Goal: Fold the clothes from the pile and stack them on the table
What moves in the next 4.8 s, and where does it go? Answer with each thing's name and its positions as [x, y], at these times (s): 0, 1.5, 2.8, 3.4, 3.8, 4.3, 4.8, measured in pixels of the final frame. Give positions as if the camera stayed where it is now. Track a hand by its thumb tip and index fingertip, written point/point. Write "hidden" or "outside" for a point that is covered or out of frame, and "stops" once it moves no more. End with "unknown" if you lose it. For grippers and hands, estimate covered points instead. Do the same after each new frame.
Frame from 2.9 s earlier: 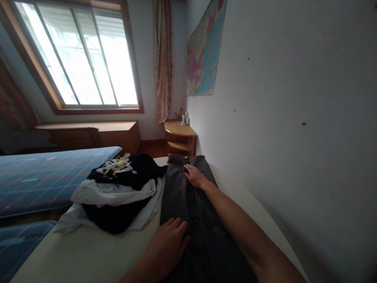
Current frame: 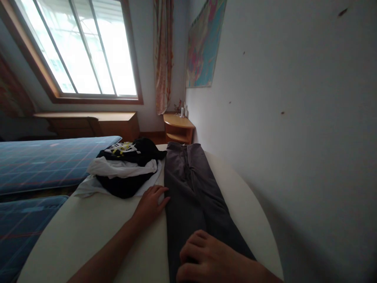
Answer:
left hand: [167, 197]/[169, 190] outside/[202, 281] outside outside outside outside outside/[209, 268]
right hand: outside/[177, 281] [234, 259]/[214, 259] [224, 200]/[221, 200] [217, 189]/[216, 190] [218, 190]/[216, 190] [217, 190]/[216, 185] [211, 193]/[206, 187]

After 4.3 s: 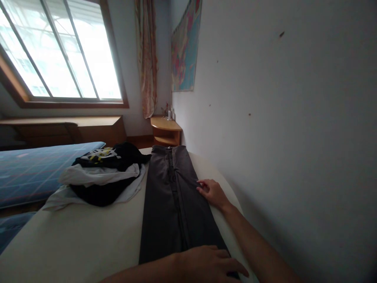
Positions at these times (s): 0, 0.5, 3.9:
left hand: outside [201, 281]/[187, 263] unknown
right hand: [198, 188]/[197, 183] [192, 191]/[187, 186] [173, 169]/[174, 170]

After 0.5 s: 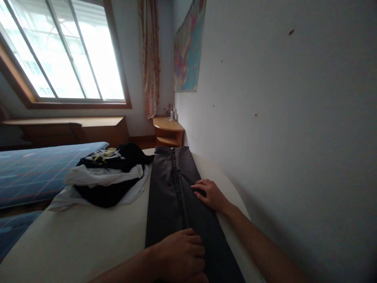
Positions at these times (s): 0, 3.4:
right hand: [196, 194]/[191, 189] [177, 170]/[177, 172]

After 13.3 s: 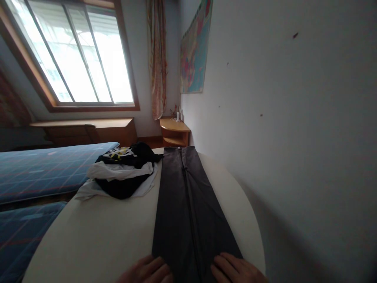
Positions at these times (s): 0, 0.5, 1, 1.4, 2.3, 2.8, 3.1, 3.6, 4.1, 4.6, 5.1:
dark grey trousers: [190, 212] [190, 213] [189, 215] [192, 191] [186, 183] [186, 189] [187, 198] [190, 217] [190, 213] [190, 206] [190, 205]

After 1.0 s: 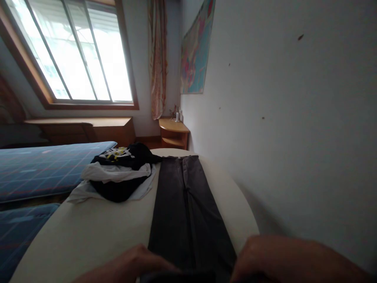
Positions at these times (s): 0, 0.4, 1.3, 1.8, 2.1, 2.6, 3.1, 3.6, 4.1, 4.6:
dark grey trousers: [187, 220] [191, 196] [184, 187] [185, 192] [186, 202] [189, 223] [189, 218] [189, 211] stops
left hand: [153, 281]/[167, 269] [166, 167]/[170, 164] [169, 178]/[169, 165] [159, 219]/[172, 215] unknown
right hand: outside [214, 169]/[207, 174] [191, 197]/[184, 185] [203, 220]/[200, 219] unknown

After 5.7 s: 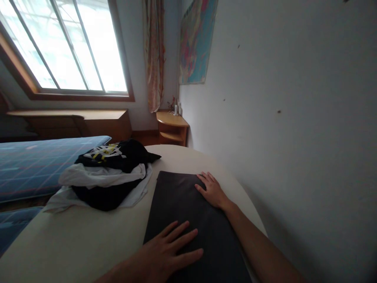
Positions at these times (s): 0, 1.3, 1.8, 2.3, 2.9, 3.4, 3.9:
dark grey trousers: [192, 225] [189, 223] [188, 217] [188, 221] [188, 217] [188, 217] [189, 223]
left hand: outside/[203, 252] [163, 184]/[164, 180] [165, 173]/[163, 166] [163, 178]/[161, 170] [170, 168]/[166, 168] [170, 167]/[167, 165] [161, 182]/[160, 175]
right hand: [196, 185]/[197, 175] [207, 182]/[206, 178] [207, 170]/[204, 165] [217, 179]/[213, 169] [213, 199]/[209, 165] [205, 177]/[210, 164] [218, 185]/[217, 177]

